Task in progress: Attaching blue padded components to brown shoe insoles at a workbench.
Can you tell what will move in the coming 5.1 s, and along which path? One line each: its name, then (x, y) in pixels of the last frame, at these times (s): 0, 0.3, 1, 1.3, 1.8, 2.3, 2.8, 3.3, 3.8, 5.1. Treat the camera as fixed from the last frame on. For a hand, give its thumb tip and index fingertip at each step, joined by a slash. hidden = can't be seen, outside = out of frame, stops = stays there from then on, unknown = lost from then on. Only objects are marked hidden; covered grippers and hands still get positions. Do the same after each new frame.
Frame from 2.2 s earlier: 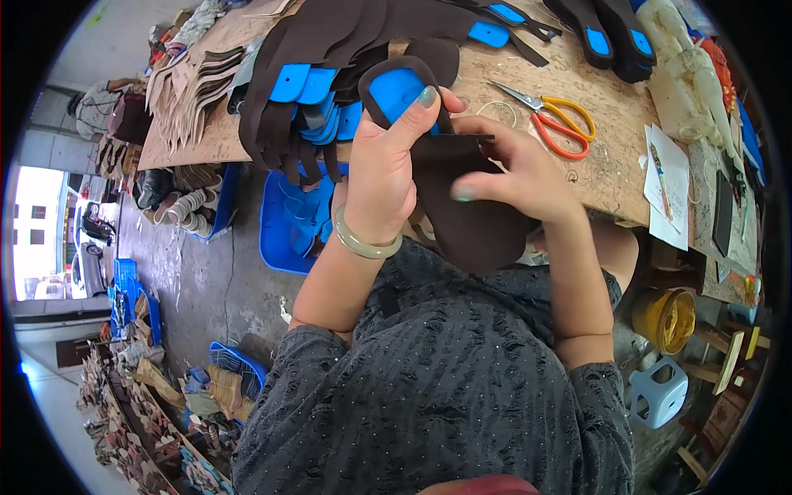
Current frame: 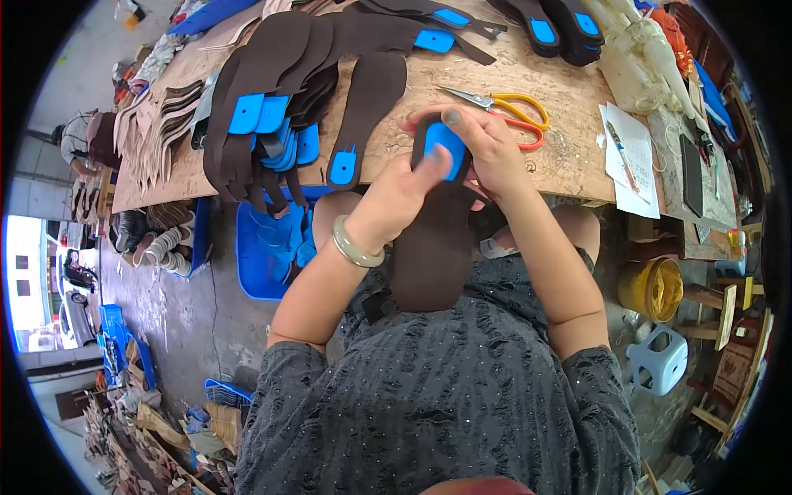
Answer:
brown insole with blue heel pad: (436, 217) (427, 223) (370, 153) (359, 128) (361, 139) (346, 155) (347, 160) (373, 160) (396, 125) (492, 180)
left hand: (452, 152)/(472, 169) (418, 133)/(461, 162) (347, 140)/(397, 127) (371, 136)/(394, 112) (343, 126)/(366, 108) (322, 134)/(364, 111) (311, 133)/(367, 133) (303, 110)/(394, 94) (405, 192)/(404, 156) (462, 228)/(481, 266)
right hand: (441, 116)/(416, 121) (432, 116)/(401, 124) (424, 258)/(393, 256) (446, 176)/(440, 152) (424, 188)/(419, 180) (412, 195)/(399, 182) (406, 184)/(394, 193) (397, 191)/(396, 196) (423, 174)/(416, 179) (494, 178)/(432, 141)

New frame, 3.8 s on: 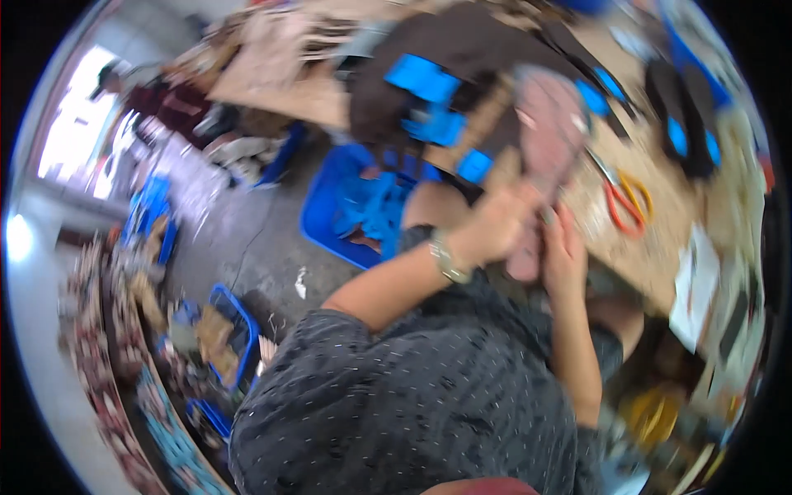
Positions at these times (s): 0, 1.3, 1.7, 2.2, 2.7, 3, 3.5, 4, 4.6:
brown insole with blue heel pad: (542, 161) (608, 241) (603, 235) (604, 253) (607, 268) (597, 268) (583, 200) (577, 212) (591, 229)
left hand: (527, 222)/(539, 191) (563, 276)/(556, 315) (559, 265)/(563, 289) (560, 277)/(559, 297) (555, 299)/(560, 303) (566, 311)/(597, 285) (569, 260)/(578, 192) (557, 261)/(577, 200) (569, 272)/(587, 208)
right hand: (543, 214)/(533, 215) (613, 250)/(572, 193) (657, 251)/(612, 187) (674, 252)/(658, 214) (668, 243)/(659, 206) (653, 236)/(646, 203) (583, 213)/(613, 194) (615, 205)/(611, 199) (631, 209)/(626, 204)

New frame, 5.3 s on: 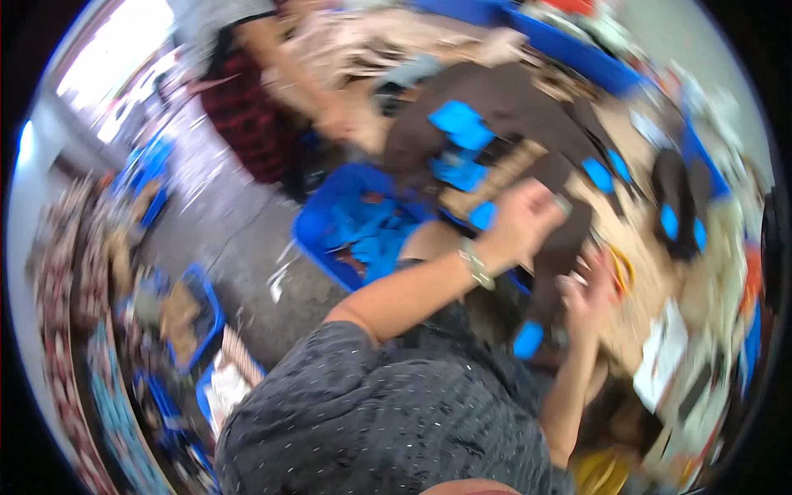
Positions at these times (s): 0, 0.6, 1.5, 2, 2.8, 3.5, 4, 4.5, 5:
brown insole with blue heel pad: (554, 272) (585, 237) (663, 187) (662, 178) (668, 202) stops
brown insole with blue heel pad and edge strip: (594, 130) (594, 130) (594, 130) (594, 130) (605, 125) (621, 125) (610, 159) (610, 239) (603, 243)
left hand: (560, 211)/(555, 213) (573, 204)/(572, 211) (553, 247)/(555, 242) (548, 252)/(552, 248) (553, 253)/(556, 250) (554, 254)/(556, 252) (588, 172)/(599, 177) (587, 235)/(591, 223) (586, 250)/(590, 237)
right hand: (561, 280)/(596, 248) (564, 293)/(601, 266) (658, 203)/(674, 194) (649, 177)/(661, 168) (621, 156)/(630, 146) (628, 164)/(629, 157) (612, 250)/(624, 229) (597, 245)/(604, 233) (604, 245)/(602, 236)

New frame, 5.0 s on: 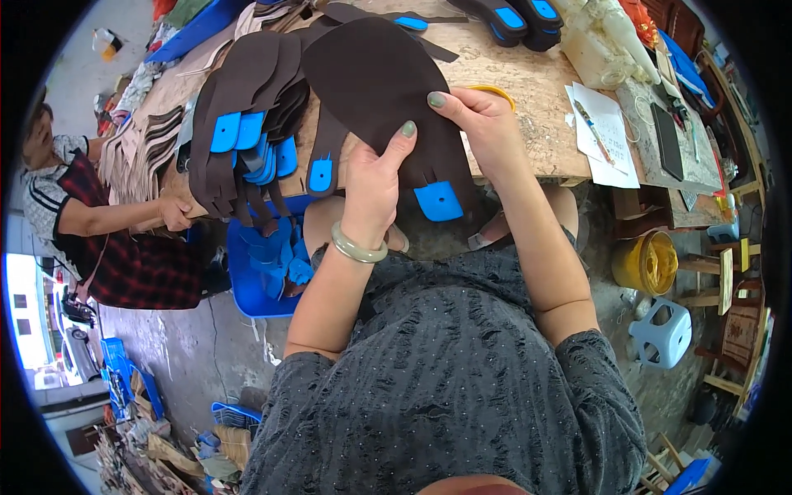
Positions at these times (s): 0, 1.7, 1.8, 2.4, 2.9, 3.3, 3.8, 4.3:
brown insole with blue heel pad and edge strip: (398, 111) (431, 139) (429, 143) (405, 119) (440, 112) (451, 128) (438, 131) (396, 123)
left hand: (415, 126)/(416, 108) (428, 165)/(450, 165) (427, 168)/(453, 171) (425, 132)/(424, 120) (427, 133)/(432, 130) (424, 138)/(451, 132) (423, 153)/(453, 183) (431, 144)/(439, 126)
right hand: (432, 103)/(429, 95) (452, 153)/(459, 142) (444, 156)/(453, 145) (451, 133)/(454, 128) (453, 112)/(441, 107) (468, 96)/(434, 98) (460, 102)/(408, 117) (404, 107)/(393, 107)

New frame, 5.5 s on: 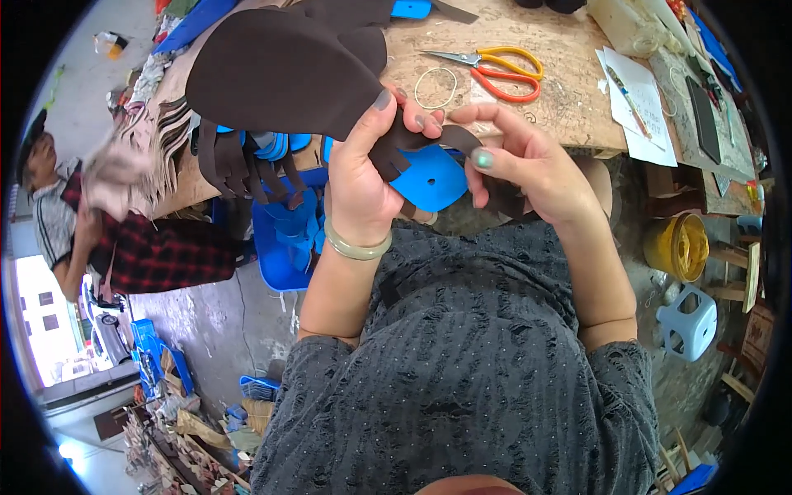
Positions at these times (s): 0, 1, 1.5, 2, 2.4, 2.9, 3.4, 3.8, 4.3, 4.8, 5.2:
brown insole with blue heel pad and edge strip: (328, 105) (305, 128) (428, 144) (379, 194) (405, 194) (416, 174) (416, 170) (422, 174) (419, 189) (403, 191) (412, 193)
left hand: (379, 98)/(396, 96) (326, 106)/(361, 102) (442, 156)/(432, 127) (454, 169)/(448, 154) (445, 137)/(447, 132) (407, 112)/(420, 100) (378, 108)/(404, 92) (404, 115)/(409, 99) (367, 127)/(395, 109) (358, 127)/(377, 123) (370, 135)/(387, 131)
right hand: (478, 149)/(455, 124) (447, 171)/(441, 160) (450, 134)/(456, 123) (484, 74)/(472, 58) (462, 83)/(460, 66) (439, 91)/(427, 77) (425, 120)/(414, 110) (409, 128)/(406, 123) (421, 161)/(399, 134) (419, 189)/(419, 176) (426, 139)/(418, 140)

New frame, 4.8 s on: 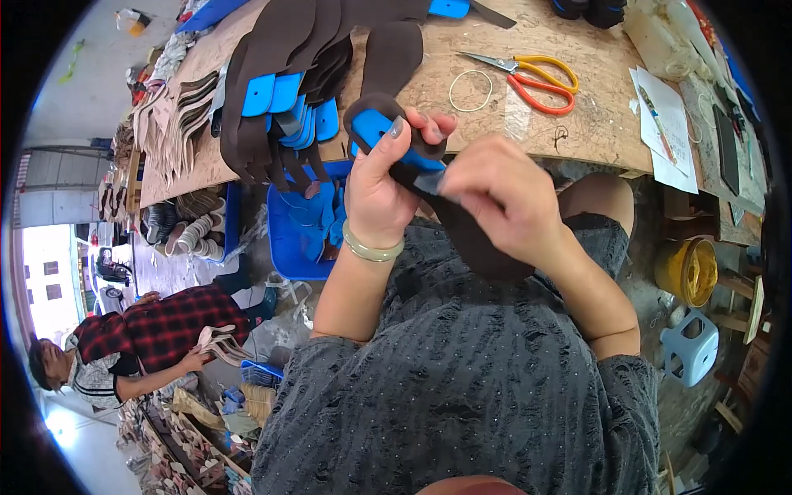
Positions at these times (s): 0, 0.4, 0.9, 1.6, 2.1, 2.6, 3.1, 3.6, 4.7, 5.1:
brown insole with blue heel pad and edge strip: (439, 198) (448, 201) (449, 204) (441, 199) (443, 199) (444, 193) (458, 191) (454, 194) (429, 194) (433, 213)
left hand: (398, 127)/(417, 124) (411, 136)/(428, 135) (413, 137)/(434, 134) (418, 136)/(431, 129) (431, 131)/(442, 124) (420, 115)/(440, 112) (438, 115)/(459, 112) (423, 121)/(450, 116) (412, 180)/(434, 162) (434, 191)/(457, 173)
right hand: (455, 198)/(458, 185) (468, 147)/(458, 146) (463, 162)/(464, 154) (459, 163)/(448, 153) (452, 169)/(451, 165) (469, 180)/(449, 151) (445, 163)/(450, 154) (465, 152)/(455, 146) (450, 197)/(458, 179) (435, 202)/(438, 178)

